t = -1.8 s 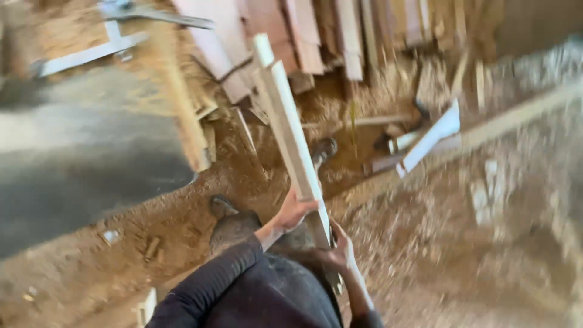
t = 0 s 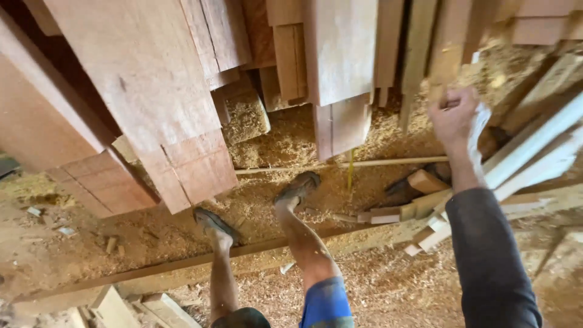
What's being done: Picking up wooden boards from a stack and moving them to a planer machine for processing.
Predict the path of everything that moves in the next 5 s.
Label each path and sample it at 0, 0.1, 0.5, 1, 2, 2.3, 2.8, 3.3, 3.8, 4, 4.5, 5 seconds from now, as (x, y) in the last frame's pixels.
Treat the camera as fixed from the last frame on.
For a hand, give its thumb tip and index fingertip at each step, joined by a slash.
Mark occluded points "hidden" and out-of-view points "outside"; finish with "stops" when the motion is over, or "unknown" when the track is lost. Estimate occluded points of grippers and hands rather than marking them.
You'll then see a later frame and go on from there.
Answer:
reddish tenoned wooden board: (450, 41) (461, 42) (443, 327) outside outside outside outside outside outside outside outside outside
right hand: (439, 89)/(442, 104) (438, 134)/(450, 135) outside outside outside outside outside outside outside outside outside outside

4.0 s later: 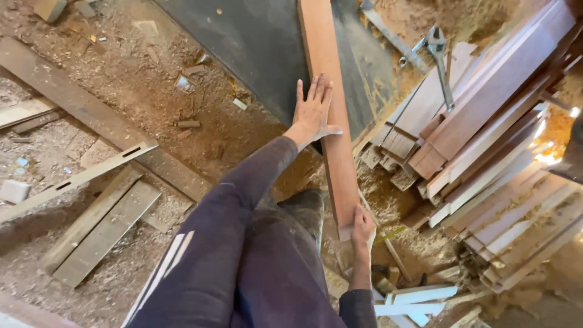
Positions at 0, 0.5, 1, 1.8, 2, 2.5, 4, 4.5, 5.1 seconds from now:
reddish tenoned wooden board: (331, 109) (335, 84) (331, 77) (384, 204) (448, 256) (336, 140) (320, 84) (319, 115) (325, 125)
left hand: (342, 133)/(331, 85) (345, 104)/(334, 54) (340, 97)/(330, 44) (392, 238)/(410, 222) (472, 300)/(473, 251) (345, 151)/(325, 108) (329, 88)/(322, 42) (299, 160)/(335, 120) (336, 143)/(325, 95)
right hand: (357, 205)/(357, 206) (362, 178)/(360, 183) (350, 171)/(348, 176) (411, 275)/(389, 255) (386, 253)/(381, 230) (361, 225)/(365, 225) (327, 158)/(328, 177) (339, 205)/(333, 211) (360, 219)/(356, 226)

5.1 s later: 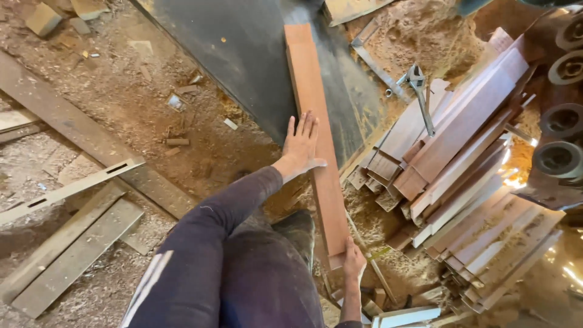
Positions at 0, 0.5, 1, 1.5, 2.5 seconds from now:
reddish tenoned wooden board: (317, 148) (328, 113) (328, 105) (310, 109) (367, 231)
left hand: (328, 164)/(318, 120) (337, 129)/(328, 83) (338, 119)/(326, 73) (316, 116)/(315, 69) (368, 268)/(365, 246)
right hand: (350, 238)/(345, 245) (359, 202)/(357, 207) (360, 191)/(358, 196) (322, 192)/(318, 201) (352, 310)/(344, 289)

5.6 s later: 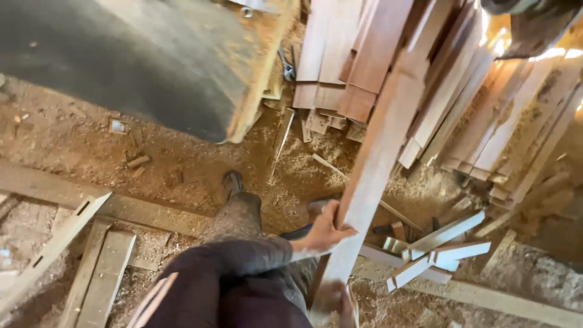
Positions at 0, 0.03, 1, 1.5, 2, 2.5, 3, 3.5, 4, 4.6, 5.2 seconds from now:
reddish tenoned wooden board: (369, 178) (360, 176) (191, 97) (181, 62) (143, 71) (167, 101) (180, 120) (175, 72) (141, 75) (197, 124) (187, 106)
left hand: (359, 236)/(346, 212) (348, 233)/(336, 210) (205, 102)/(173, 68) (192, 68)/(161, 33) (161, 76)/(136, 33) (154, 145)/(174, 122) (192, 122)/(160, 73) (175, 78)/(145, 33) (145, 77)/(124, 25) (200, 150)/(204, 132) (146, 106)/(145, 97)
right hand: (339, 307)/(338, 303) (337, 293)/(334, 290) (258, 166)/(270, 169) (255, 133)/(266, 138) (177, 152)/(200, 158) (222, 187)/(233, 195) (252, 198)/(258, 201) (248, 151)/(259, 157) (189, 160)/(207, 166) (241, 167)/(246, 167) (277, 197)/(284, 217)

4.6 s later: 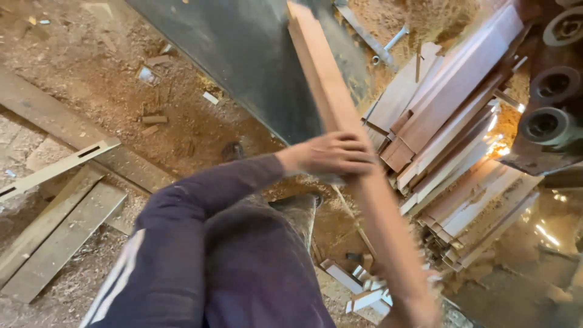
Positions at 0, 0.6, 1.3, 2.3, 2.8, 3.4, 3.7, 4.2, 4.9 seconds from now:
reddish tenoned wooden board: (357, 155) (323, 118) (315, 83) (308, 127) (308, 112) (314, 80) (308, 83) (296, 95) (308, 190)
left hand: (355, 178)/(375, 170) (318, 122)/(304, 107) (322, 89)/(309, 48) (302, 157)/(320, 151) (315, 136)/(304, 88) (316, 95)/(305, 44) (304, 91)/(297, 37) (291, 112)/(288, 56) (353, 221)/(345, 207)
right hand: (399, 210)/(375, 202) (349, 221)/(341, 236) (339, 167)/(339, 175) (325, 217)/(306, 229) (337, 203)/(337, 204) (340, 170)/(337, 175) (313, 165)/(310, 176) (304, 191)/(296, 199) (338, 272)/(335, 265)

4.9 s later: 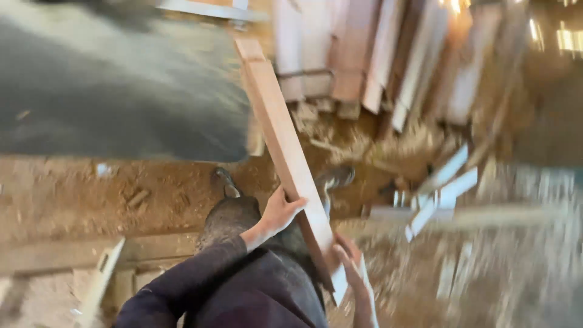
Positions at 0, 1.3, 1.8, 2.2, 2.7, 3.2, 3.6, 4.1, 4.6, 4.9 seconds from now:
reddish tenoned wooden board: (291, 173) (440, 184) stops
light tan tenoned wooden board: hidden hidden (424, 106) (454, 98) (433, 149) (253, 151) (204, 110) (179, 96) (151, 117) (172, 132)
right hand: (335, 246)/(336, 236) (421, 133)/(421, 136) (421, 116)/(421, 114) (471, 146)/(471, 147) (439, 241)/(420, 234) (317, 177)/(324, 185) (296, 158)/(304, 160) (269, 143)/(283, 148) (229, 178)/(242, 181) (258, 199)/(266, 208)

